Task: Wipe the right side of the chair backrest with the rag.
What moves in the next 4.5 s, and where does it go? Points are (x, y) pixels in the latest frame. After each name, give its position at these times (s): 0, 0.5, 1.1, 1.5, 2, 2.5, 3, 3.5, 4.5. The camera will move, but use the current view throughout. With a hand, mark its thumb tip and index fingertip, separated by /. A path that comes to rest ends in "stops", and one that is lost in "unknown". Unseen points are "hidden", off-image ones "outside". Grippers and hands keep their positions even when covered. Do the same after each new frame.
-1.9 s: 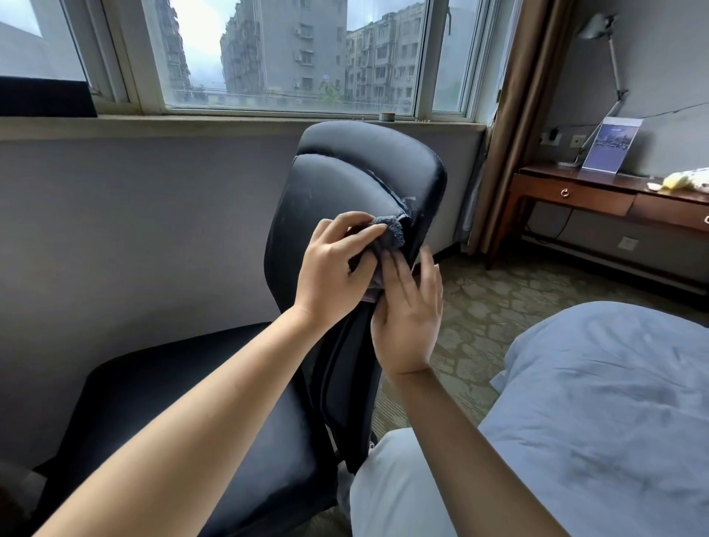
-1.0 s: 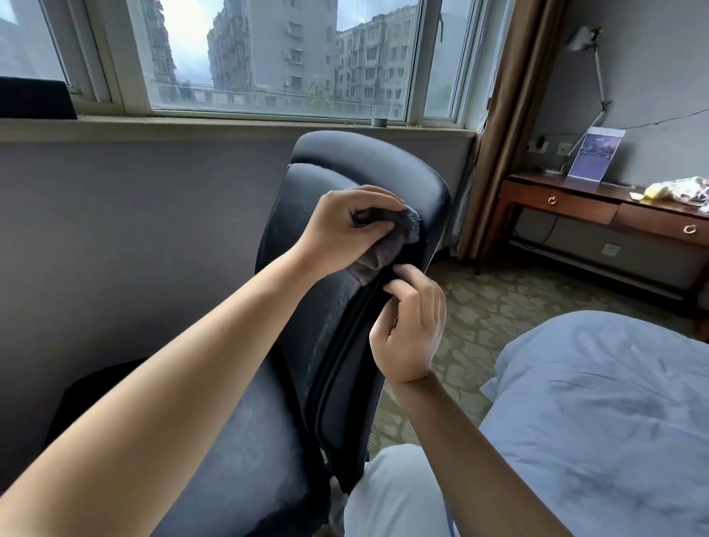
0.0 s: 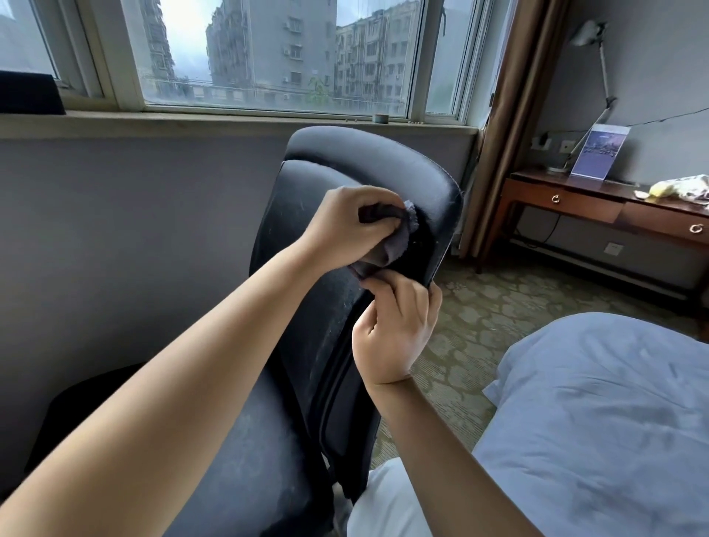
purple-grey rag: (387, 236) (380, 231) (379, 223) (384, 233) (361, 221) (368, 216) (365, 211) (354, 202) (369, 229)
black leather swivel chair: (315, 345) (317, 343) (312, 336) (313, 331) (312, 315) (314, 318) (313, 319) (315, 314) (314, 305)
left hand: (391, 221)/(405, 210) (382, 207)/(392, 200) (383, 198)/(392, 191) (389, 215)/(400, 209) (366, 203)/(375, 199) (382, 192)/(392, 197) (377, 189)/(383, 193) (362, 175)/(366, 175) (385, 202)/(394, 206)
right hand: (394, 296)/(370, 281) (382, 298)/(361, 280) (370, 280)/(346, 278) (357, 282)/(339, 282) (351, 271)/(341, 263) (348, 265)/(340, 270) (347, 265)/(339, 269) (345, 267)/(337, 269) (343, 268)/(329, 272)

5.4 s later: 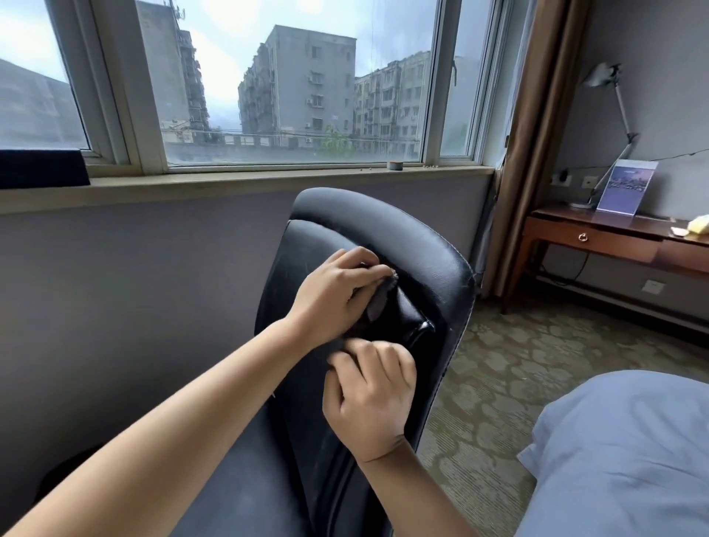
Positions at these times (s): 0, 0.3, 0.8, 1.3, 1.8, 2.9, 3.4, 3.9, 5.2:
purple-grey rag: (377, 299) (344, 267) (356, 285) (361, 275) (335, 266) (341, 281) (329, 259) (358, 294) (356, 393)
black leather swivel chair: (315, 404) (318, 397) (315, 392) (318, 402) (320, 398) (320, 393) (322, 392) (316, 397) (304, 415)
left hand: (379, 275)/(391, 274) (354, 239)/(361, 240) (363, 262)/(379, 262) (369, 270)/(381, 262) (341, 256)/(354, 248) (357, 253)/(366, 252) (331, 233)/(343, 229) (358, 270)/(373, 264) (361, 378)/(370, 365)
right hand: (348, 352)/(336, 355) (347, 354)/(334, 355) (337, 352)/(327, 352) (344, 307)/(335, 305) (333, 278)/(340, 278) (338, 324)/(348, 282) (344, 325)/(357, 291) (308, 372)/(324, 372) (307, 451)/(329, 467)

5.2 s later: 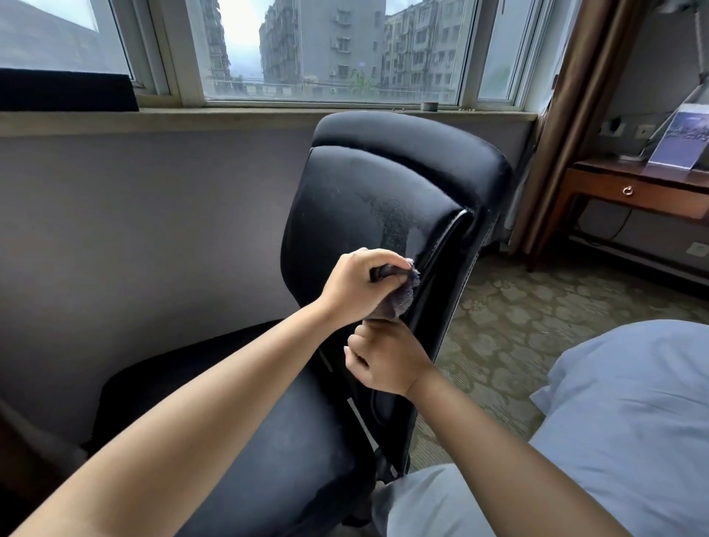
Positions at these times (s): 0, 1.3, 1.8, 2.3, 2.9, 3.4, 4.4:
purple-grey rag: (393, 291) (373, 300) (351, 338) (343, 388) (356, 395) (363, 367) (364, 373)
black leather swivel chair: (343, 316) (304, 301) (296, 313) (298, 329) stops
left hand: (399, 278)/(407, 268) (374, 288)/(376, 281) (351, 328)/(353, 320) (338, 378)/(343, 369) (346, 395)/(355, 386) (345, 390)/(339, 363) (346, 399)/(348, 391)
right hand: (348, 339)/(367, 352) (384, 321)/(380, 340) (385, 344)/(377, 355) (350, 381)/(340, 382) (360, 384)/(357, 382) (366, 362)/(372, 355) (371, 369)/(376, 366)

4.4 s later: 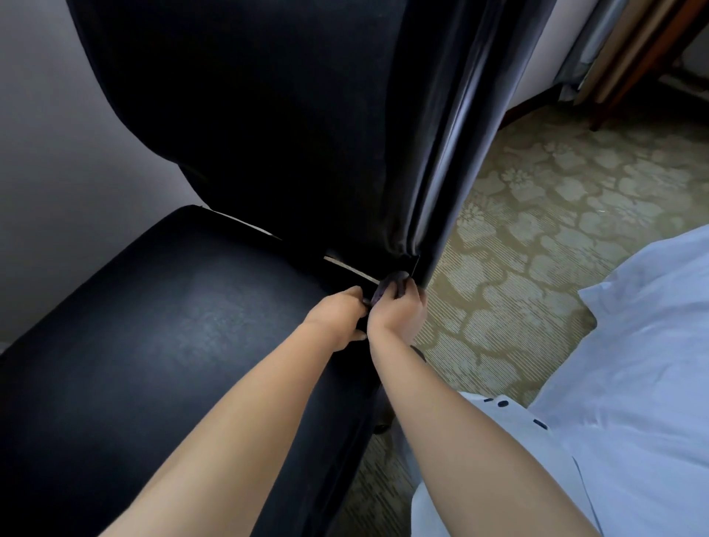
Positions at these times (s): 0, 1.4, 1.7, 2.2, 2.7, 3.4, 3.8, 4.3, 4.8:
purple-grey rag: (388, 288) (390, 327) (341, 371) (241, 475) (209, 515) (144, 520) outside (102, 516) (107, 528)
left hand: (362, 325)/(364, 311) (351, 349)/(355, 336) (319, 379)/(340, 382) (213, 457)/(229, 451) (182, 525)/(173, 510) outside/(83, 496) (49, 527)/(71, 469) (66, 503)/(74, 492) (51, 482)/(72, 476)
right hand: (400, 283)/(407, 277) (403, 319)/(396, 325) (358, 357)/(348, 357) (280, 429)/(264, 442) (226, 473)/(223, 467) (179, 509)/(159, 488) (139, 507)/(175, 418) (191, 479)/(172, 453) (159, 505)/(159, 496)

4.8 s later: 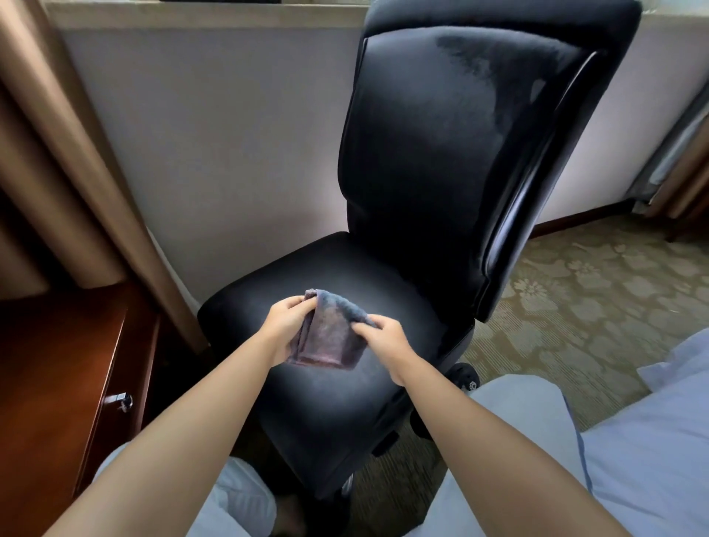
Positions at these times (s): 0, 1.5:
purple-grey rag: (329, 331) (336, 313)
left hand: (318, 301)/(322, 303) (312, 324)/(323, 312)
right hand: (352, 327)/(349, 328) (342, 320)/(354, 299)

